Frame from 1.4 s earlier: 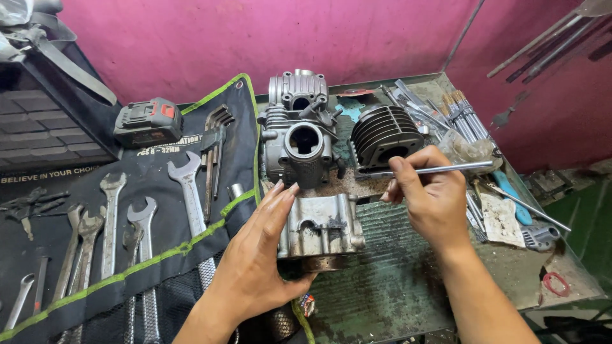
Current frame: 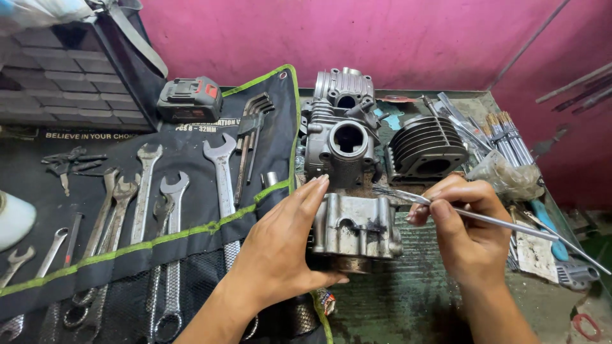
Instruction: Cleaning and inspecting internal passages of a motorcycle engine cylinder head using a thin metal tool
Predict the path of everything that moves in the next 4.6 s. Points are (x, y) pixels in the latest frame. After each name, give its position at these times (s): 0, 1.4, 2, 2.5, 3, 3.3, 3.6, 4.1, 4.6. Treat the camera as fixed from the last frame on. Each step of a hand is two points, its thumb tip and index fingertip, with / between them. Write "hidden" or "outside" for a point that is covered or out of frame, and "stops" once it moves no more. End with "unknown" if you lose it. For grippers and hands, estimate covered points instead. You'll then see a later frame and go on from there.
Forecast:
thin metal-handled brush: (464, 212) (458, 225) (461, 216) (462, 232) (465, 237) (465, 238) (469, 233) (455, 235) (432, 237)
right hand: (438, 204)/(441, 203) (421, 216)/(424, 214) (423, 209)/(429, 209) (429, 233)/(432, 228) (429, 230)/(432, 230) (427, 235)/(430, 233) (433, 230)/(432, 232) (416, 229)/(420, 224) (395, 231)/(401, 228)

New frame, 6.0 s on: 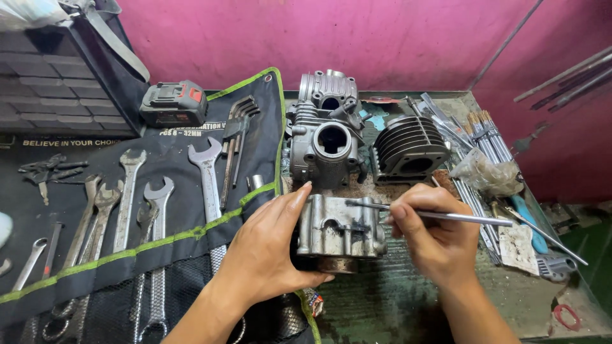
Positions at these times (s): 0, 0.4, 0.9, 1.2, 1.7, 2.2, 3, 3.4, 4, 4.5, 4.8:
thin metal-handled brush: (427, 213) (410, 213) (443, 209) (447, 213) (457, 203) (460, 224) (441, 235) (440, 224) (444, 219) (453, 216) (458, 228)
right hand: (396, 208)/(397, 210) (373, 208)/(374, 207) (411, 203)/(413, 212) (416, 206)/(415, 214) (423, 188)/(425, 198) (422, 222)/(426, 222) (407, 226)/(414, 226) (405, 216)/(413, 217) (414, 213)/(418, 218) (418, 201)/(423, 206) (424, 215)/(429, 215)

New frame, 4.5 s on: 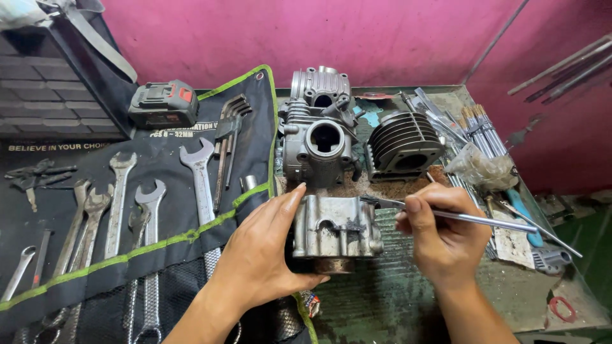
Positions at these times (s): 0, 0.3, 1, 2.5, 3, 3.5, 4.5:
silver engine cylinder block: (336, 231) (334, 232) (334, 232) (335, 231) (340, 229) (334, 233) (348, 240)
thin metal-handled brush: (447, 214) (452, 227) (430, 217) (444, 249) (477, 231) (478, 220) (442, 214)
left hand: (324, 277)/(301, 188) (324, 277)/(302, 187) (323, 279)/(302, 188) (325, 280)/(302, 188) (346, 284)/(299, 204) (316, 280)/(302, 204) (345, 302)/(340, 177)
right hand: (411, 200)/(417, 205) (418, 214)/(423, 214) (394, 214)/(396, 221) (402, 239)/(405, 236) (447, 210)/(451, 210) (452, 200)/(456, 201) (404, 204)/(407, 214)

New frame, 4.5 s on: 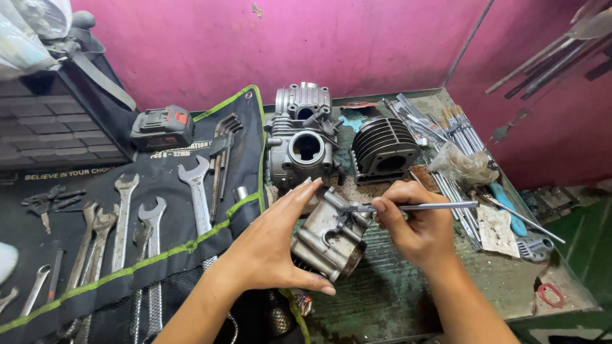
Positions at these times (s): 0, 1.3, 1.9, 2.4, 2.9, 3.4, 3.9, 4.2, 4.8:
silver engine cylinder block: (330, 238) (329, 236) (320, 240) (318, 236) (316, 230) stops
thin metal-handled brush: (412, 207) (424, 228) (422, 222) (429, 239) (407, 244) (404, 243) (408, 248) (425, 258) (399, 239)
left hand: (330, 296)/(319, 181) (338, 297)/(306, 196) (308, 292)/(296, 214) (311, 277)/(298, 215) (307, 267)/(292, 213) (306, 267)/(292, 213) (307, 267)/(292, 215) (306, 267)/(290, 217) (308, 269)/(294, 212)
right hand: (377, 201)/(382, 210) (387, 212)/(393, 213) (391, 209)/(400, 203) (398, 229)/(398, 221) (376, 233)/(377, 225) (370, 229)/(375, 222) (373, 232)/(377, 226) (392, 239)/(397, 233) (366, 223)/(370, 223)

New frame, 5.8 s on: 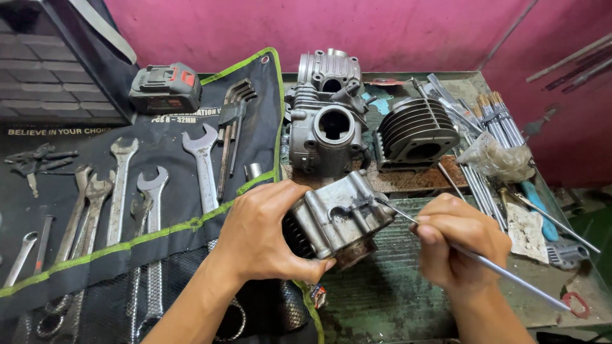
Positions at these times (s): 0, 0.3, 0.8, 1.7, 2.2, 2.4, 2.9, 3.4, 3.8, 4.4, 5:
thin metal-handled brush: (470, 252) (490, 258) (466, 215) (462, 208) (418, 180) (444, 179) (473, 200) (434, 190) (422, 208) (429, 191) (432, 193)
left hand: (327, 262)/(313, 201) (329, 264)/(313, 202) (328, 272)/(315, 207) stops
right hand: (424, 230)/(425, 222) (450, 235)/(447, 227) (426, 201)/(421, 205) (425, 192)/(423, 199) (384, 185)/(388, 196) (409, 175)/(408, 184) (428, 192)/(422, 196) (391, 190)/(396, 203) (380, 195)/(388, 198) (386, 185)/(390, 191) (387, 187)/(391, 193)

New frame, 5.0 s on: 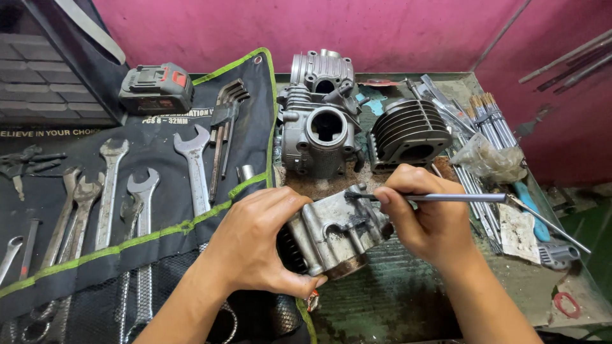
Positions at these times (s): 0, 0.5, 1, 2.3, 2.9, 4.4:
thin metal-handled brush: (425, 197) (433, 188) (429, 188) (445, 212) (444, 210) (468, 232)
right hand: (380, 191)/(384, 197) (389, 189)/(392, 199) (389, 187)/(393, 199) (397, 197)/(401, 204) (401, 201)/(405, 217) (416, 210)/(418, 211)

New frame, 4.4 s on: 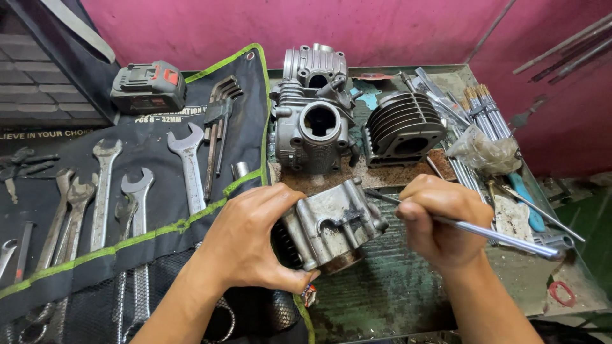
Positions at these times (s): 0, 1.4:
thin metal-handled brush: (460, 224) (443, 189)
right hand: (408, 204)/(410, 205) (412, 188)/(409, 193)

